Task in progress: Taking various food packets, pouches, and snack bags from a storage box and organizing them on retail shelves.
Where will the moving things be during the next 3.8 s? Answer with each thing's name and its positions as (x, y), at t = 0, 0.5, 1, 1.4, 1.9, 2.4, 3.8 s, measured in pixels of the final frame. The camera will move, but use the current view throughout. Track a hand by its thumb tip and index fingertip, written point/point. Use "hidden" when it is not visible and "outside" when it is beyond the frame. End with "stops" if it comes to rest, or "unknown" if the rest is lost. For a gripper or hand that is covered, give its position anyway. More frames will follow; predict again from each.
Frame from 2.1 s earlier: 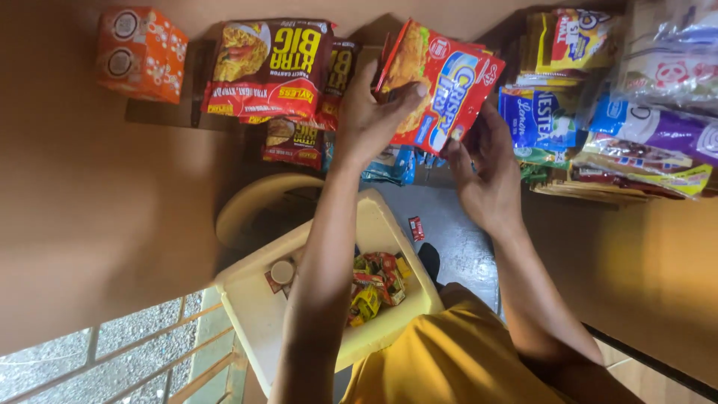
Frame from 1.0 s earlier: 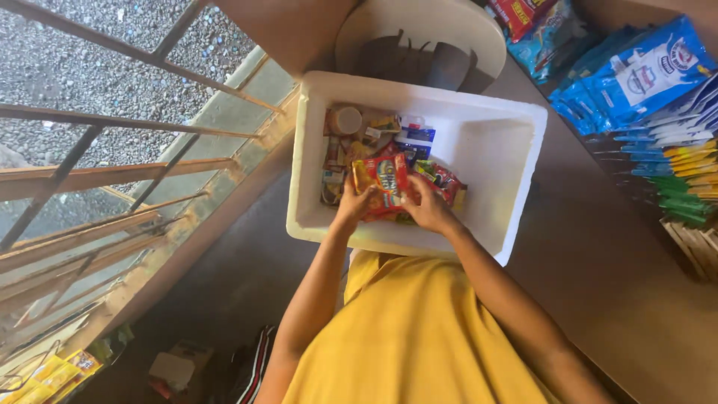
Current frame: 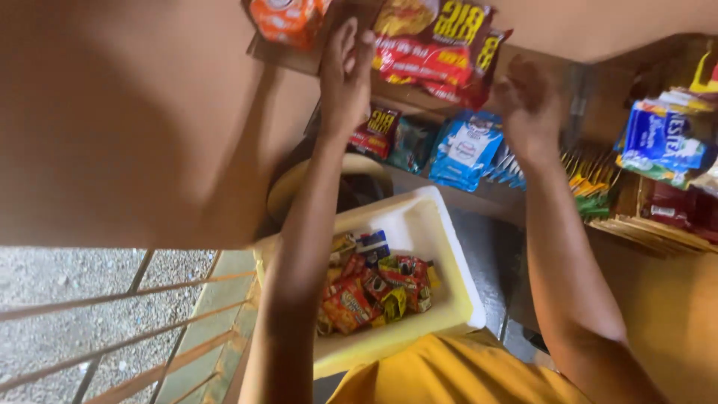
bunch of Xtra Big noodle packs: (435, 39) (475, 41) (446, 96) (405, 275) (352, 304) (314, 303) (314, 303)
left hand: (365, 37)/(354, 16) (460, 44)/(422, 6) (432, 113)/(388, 69) (384, 269)/(385, 262) (333, 302)/(317, 291) (364, 273)/(357, 259) outside
right hand: (505, 83)/(520, 62) (503, 58)/(507, 49) (487, 125)/(493, 87) (422, 265)/(423, 267) (373, 310)/(372, 305) (408, 275)/(406, 266) outside

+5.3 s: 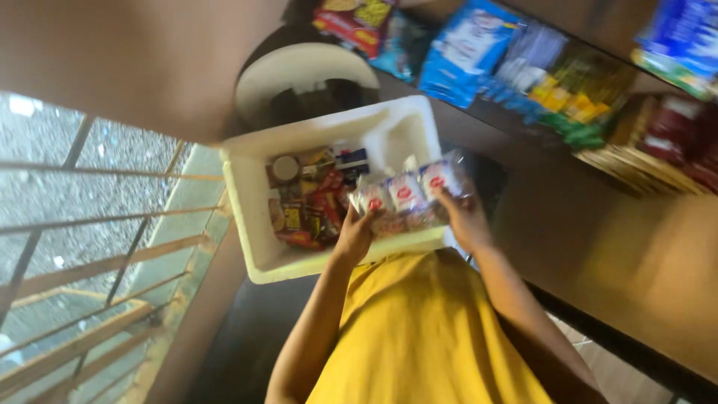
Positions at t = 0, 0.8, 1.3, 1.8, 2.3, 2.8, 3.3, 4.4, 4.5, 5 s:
clear bags of white and pink sweets: (409, 196) (337, 195) (360, 196) stops
Chubby candy bag bunched with a purple pack: outside outside outside outside outside outside outside (418, 223) (393, 240) (325, 233)
left hand: (380, 211)/(370, 187) (318, 200)/(309, 192) (334, 208)/(334, 202) (593, 158)/(600, 133) outside outside outside (394, 231)/(389, 223) (376, 248)/(367, 240) (309, 248)/(293, 238)
right hand: (440, 190)/(449, 170) (358, 197)/(361, 197) (410, 196)/(408, 191) outside outside outside outside (443, 234)/(452, 195) (421, 250)/(422, 215) (345, 240)/(350, 215)

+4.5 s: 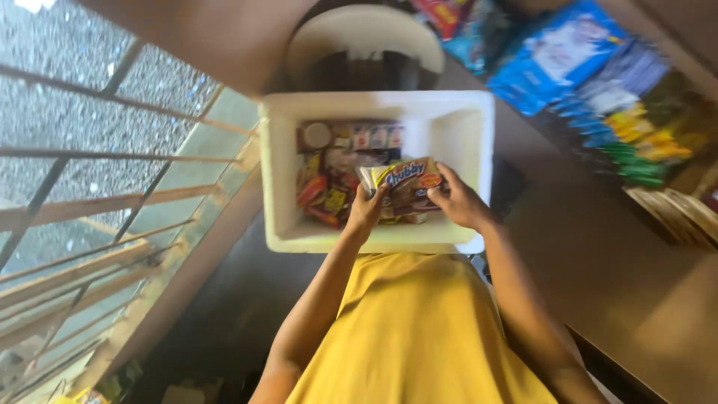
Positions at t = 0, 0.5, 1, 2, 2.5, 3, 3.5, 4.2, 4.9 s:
Chubby candy bag bunched with a purple pack: (402, 183) (333, 166) (322, 147) stops
stacked yellow Go noodle cups: outside outside outside outside outside outside outside (419, 202) hidden
left hand: (385, 185)/(376, 178) (317, 174)/(301, 163) (341, 173)/(335, 167) outside outside outside outside (424, 187)/(410, 175) (381, 185)/(367, 166)
right hand: (429, 194)/(437, 164) (352, 175)/(362, 153) (372, 172)/(369, 164) outside outside outside outside (443, 198)/(440, 188) (422, 190)/(418, 181)

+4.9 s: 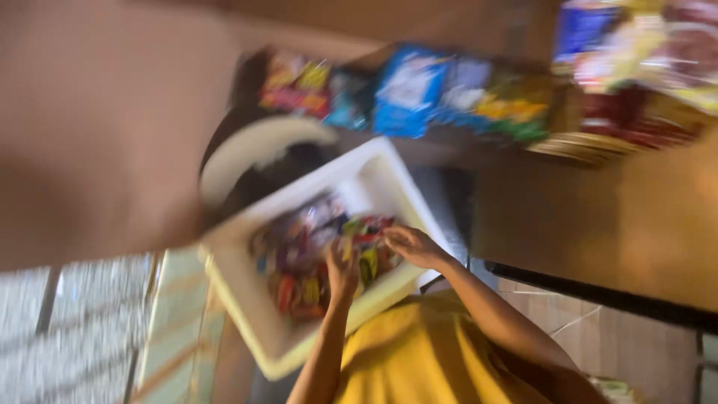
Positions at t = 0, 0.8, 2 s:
left hand: (356, 249)/(339, 237) outside outside
right hand: (389, 240)/(385, 233) outside outside

